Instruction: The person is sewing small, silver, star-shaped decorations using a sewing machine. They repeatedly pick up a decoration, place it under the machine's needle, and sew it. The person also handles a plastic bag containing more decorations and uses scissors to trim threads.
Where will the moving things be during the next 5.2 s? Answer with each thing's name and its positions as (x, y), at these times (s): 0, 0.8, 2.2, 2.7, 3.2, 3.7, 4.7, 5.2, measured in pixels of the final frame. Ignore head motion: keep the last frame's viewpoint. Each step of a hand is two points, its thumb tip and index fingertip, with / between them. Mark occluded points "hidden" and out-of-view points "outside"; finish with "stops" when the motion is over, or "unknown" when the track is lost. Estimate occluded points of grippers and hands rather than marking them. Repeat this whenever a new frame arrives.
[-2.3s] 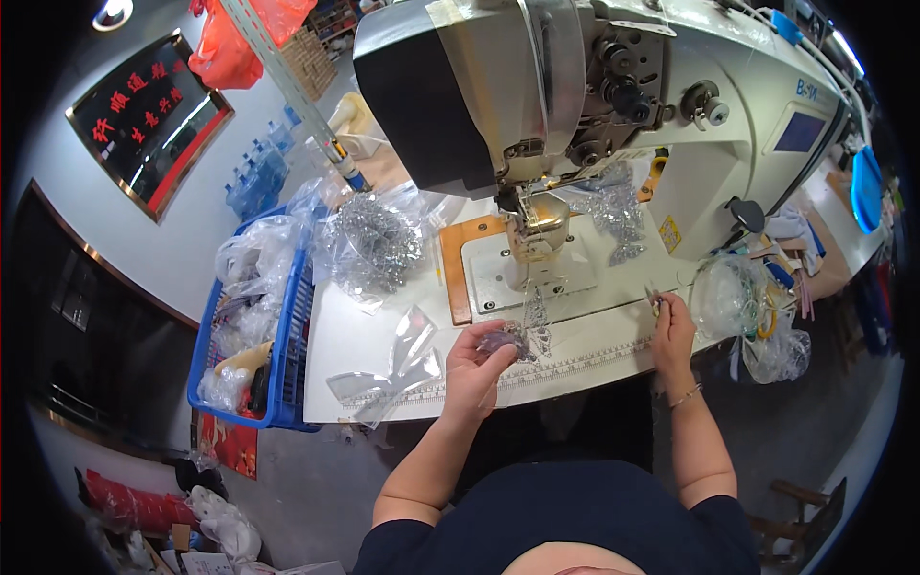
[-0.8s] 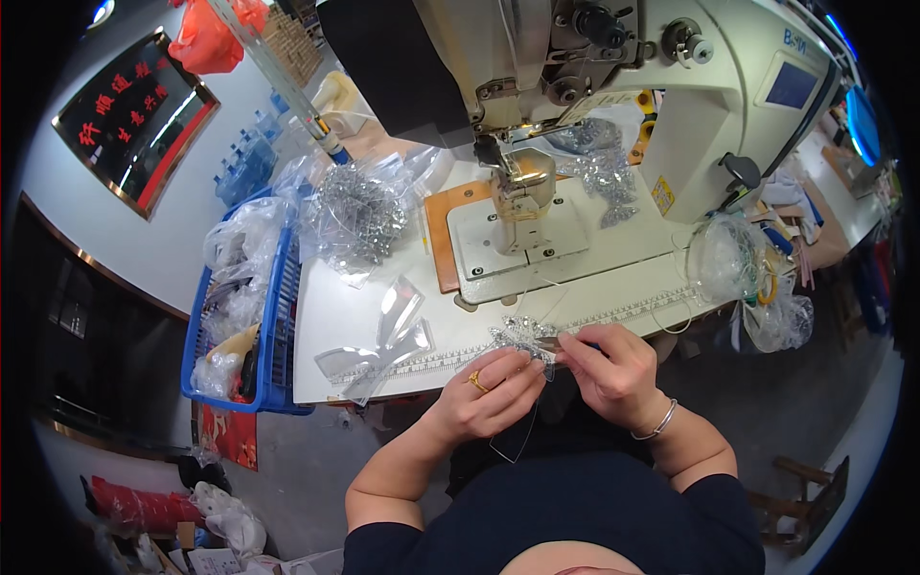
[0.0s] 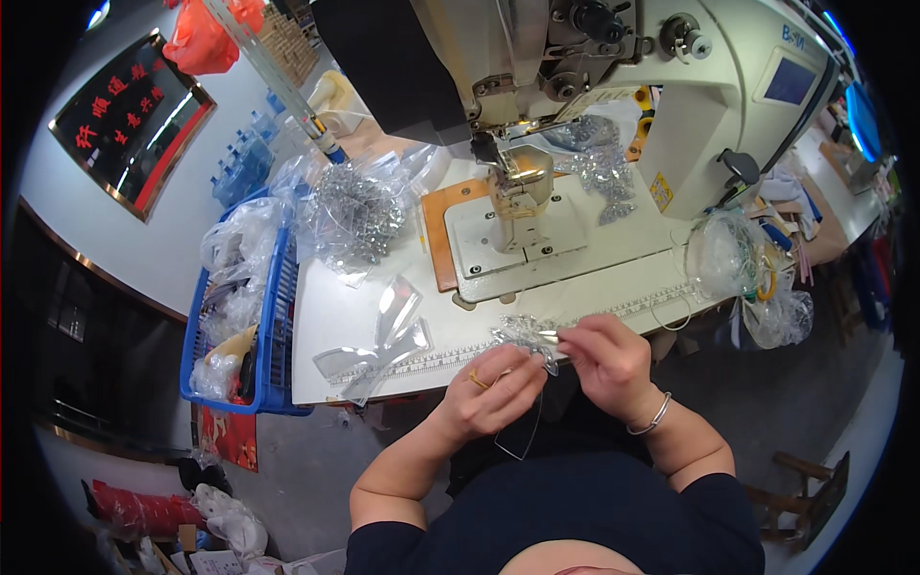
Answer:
silver rhinestone decoration sewn on clear strap: (523, 338) (533, 355) (464, 299) (328, 174) hidden hidden hidden hidden
green and blue thread snips: (558, 338) (549, 329) (606, 294) (602, 304) (600, 307) (600, 306) (650, 246) (656, 253)
left hand: (525, 375)/(536, 371) (521, 362)/(532, 329) (460, 312)/(430, 284) (321, 174)/(320, 172) (333, 178)/(330, 183) (251, 184)/(246, 178) (396, 219)/(399, 207) (348, 151)/(327, 144)
right hand: (567, 347)/(573, 328) (560, 343)/(550, 346) (589, 296)/(589, 278) (606, 305)/(599, 289) (603, 308)/(599, 294) (606, 305)/(600, 293) (649, 255)/(657, 234) (556, 314)/(555, 298)

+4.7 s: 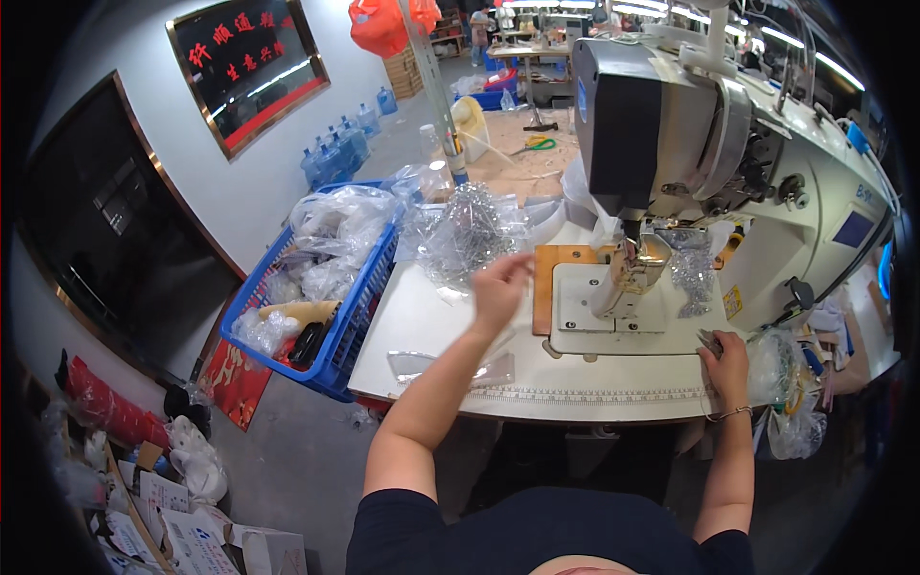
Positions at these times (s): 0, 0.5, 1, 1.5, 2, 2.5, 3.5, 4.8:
silver rhinestone decoration sewn on clear strap: hidden hidden (392, 233) (413, 270) (390, 274) (380, 297) (441, 186) hidden
clear plastic bag of silver decorations: (467, 234) (467, 234) (464, 239) (446, 236) (450, 222) (465, 242) (476, 244) (467, 236)
left hand: (514, 257)/(520, 248) (480, 180)/(459, 166) (370, 232)/(368, 227) (409, 281)/(395, 272) (347, 305)/(375, 268) (360, 318)/(364, 290) (425, 193)/(438, 185) (476, 356)/(463, 321)
right hand: (706, 352)/(716, 335) (624, 381)/(629, 367) (482, 206)/(495, 198) (427, 142)/(416, 147) (435, 270)/(431, 257) (481, 197)/(465, 192) (478, 202)/(432, 179) (712, 373)/(715, 358)

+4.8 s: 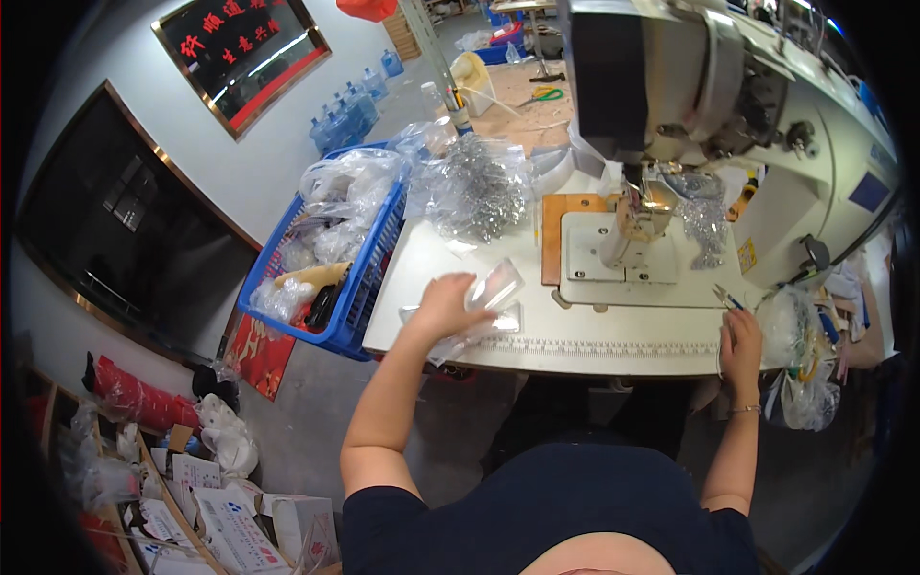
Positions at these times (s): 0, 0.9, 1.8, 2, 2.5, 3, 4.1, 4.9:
clear plastic strap piece: (486, 295) (488, 293) (631, 323) (650, 328) (629, 330) (615, 351) (612, 333) (607, 356)
silver rhinestone butterfly decoration: hidden hidden hidden (708, 257) (705, 260) (728, 317) (710, 327) (710, 327)
left hand: (488, 307)/(475, 274) (485, 304)/(479, 301) (636, 330)/(630, 291) (642, 379)/(641, 327) (613, 389)/(626, 347) (594, 381)/(609, 369) (600, 321)/(598, 316) (524, 352)/(598, 346)
right hand: (727, 331)/(730, 315) (716, 324)/(721, 309) (648, 336)/(657, 301) (682, 324)/(690, 304) (712, 260)/(728, 248) (740, 328)/(747, 313) (636, 347)/(648, 292) (608, 393)/(605, 384)

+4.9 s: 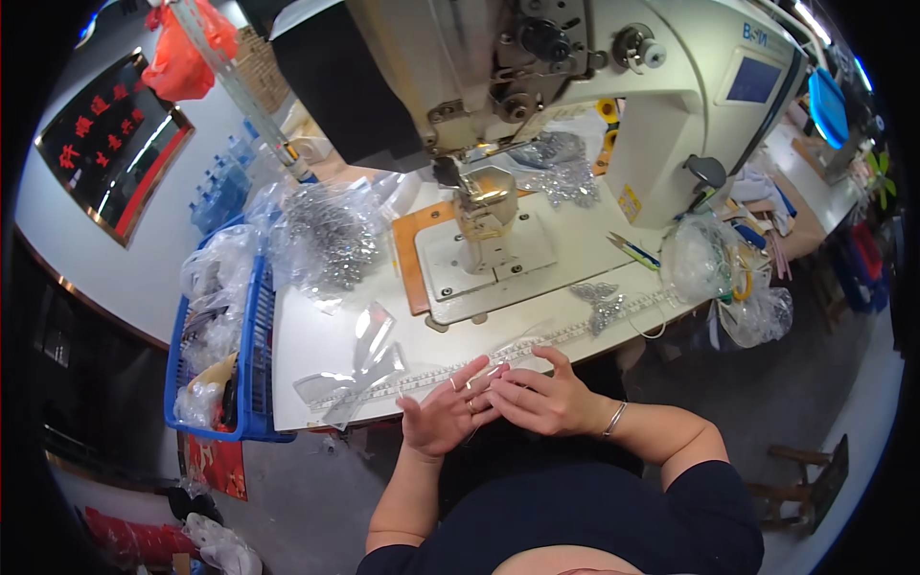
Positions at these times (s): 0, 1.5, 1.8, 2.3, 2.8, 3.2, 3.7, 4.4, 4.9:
clear plastic strap piece: (496, 371) (518, 360) stops
silver rhinestone butterfly decoration: (601, 303) (523, 345) stops
left hand: (401, 401)/(486, 361) (522, 373)/(507, 344) (519, 368)/(503, 342) (521, 367)/(508, 345) (520, 369)/(510, 345) (515, 364)/(505, 343) (515, 362)/(502, 342) stops
right hand: (512, 407)/(505, 400) (543, 345)/(535, 328) (545, 348)/(540, 332) (549, 350)/(546, 334) (540, 340)/(539, 329) (543, 342)/(541, 332) stops

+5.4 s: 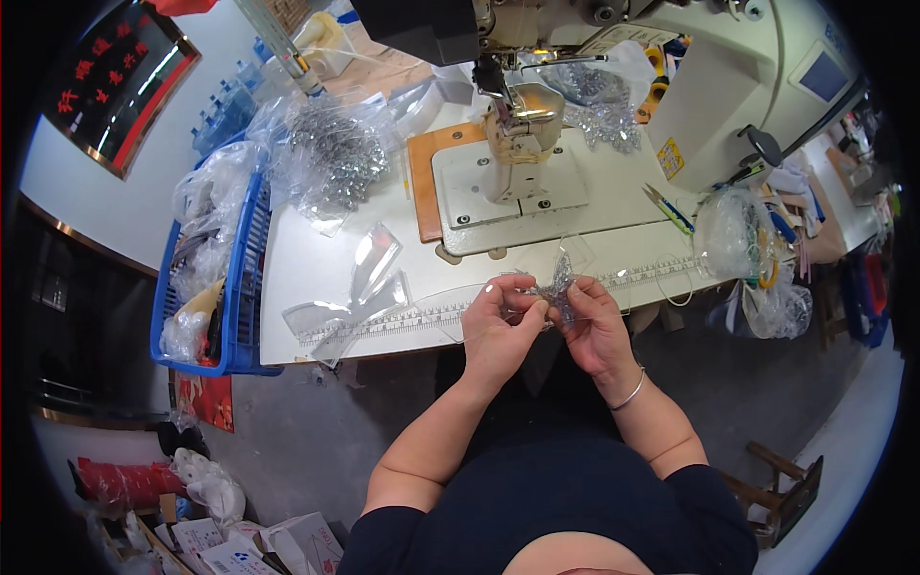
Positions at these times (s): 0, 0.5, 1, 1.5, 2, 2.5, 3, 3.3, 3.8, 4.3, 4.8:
clear plastic strap piece: (546, 300) (549, 298) (550, 298) (551, 298) (538, 304) (529, 313) (528, 314) (527, 313) (525, 299) (529, 294) (520, 293)
silver rhinestone butterfly decoration: (553, 289) (556, 288) (557, 287) (554, 291) (538, 296) (528, 304) (527, 306) (528, 306) (522, 291) (528, 285) (519, 285)
left hand: (542, 305)/(530, 283) (544, 303)/(524, 276) (548, 303)/(524, 272) (548, 304)/(518, 258) (533, 304)/(523, 289) (523, 314)/(515, 298) (517, 315)/(513, 298) (521, 314)/(515, 297) (519, 299)/(508, 284) (529, 292)/(516, 277) (519, 289)/(507, 275)
right hand: (577, 289)/(574, 282) (579, 288)/(578, 283) (581, 288)/(580, 280) (583, 288)/(579, 281) (604, 291)/(567, 277) (558, 306)/(557, 287) (553, 309)/(556, 288) (553, 312)/(557, 289) (585, 289)/(560, 263) (544, 297)/(552, 275) (566, 279)/(547, 263)

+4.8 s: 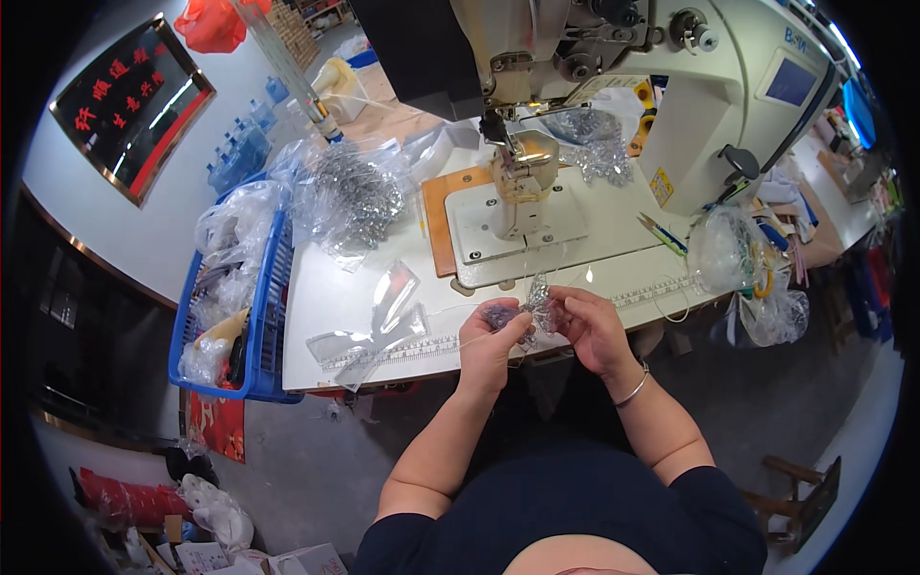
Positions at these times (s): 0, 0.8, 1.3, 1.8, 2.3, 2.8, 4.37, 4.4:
clear plastic strap piece: (528, 319) (528, 326) (530, 333) (524, 339) (544, 356) (534, 346) (522, 307) (522, 308)
silver rhinestone butterfly decoration: (526, 312) (524, 319) (529, 326) (521, 333) (534, 348) (540, 355) (529, 306) (529, 306)
left hand: (526, 315)/(515, 304) (525, 320)/(513, 308) (522, 334)/(512, 322) (524, 340)/(512, 330) (514, 376)/(524, 376) (508, 355)/(513, 290) (502, 312)/(517, 282) (500, 313)/(516, 282)
right hand: (568, 303)/(550, 291) (552, 331)/(547, 315) (559, 316)/(556, 305) (543, 329)/(539, 308) (577, 339)/(546, 344) (561, 349)/(556, 339) (549, 307)/(556, 286) (548, 307)/(555, 288)

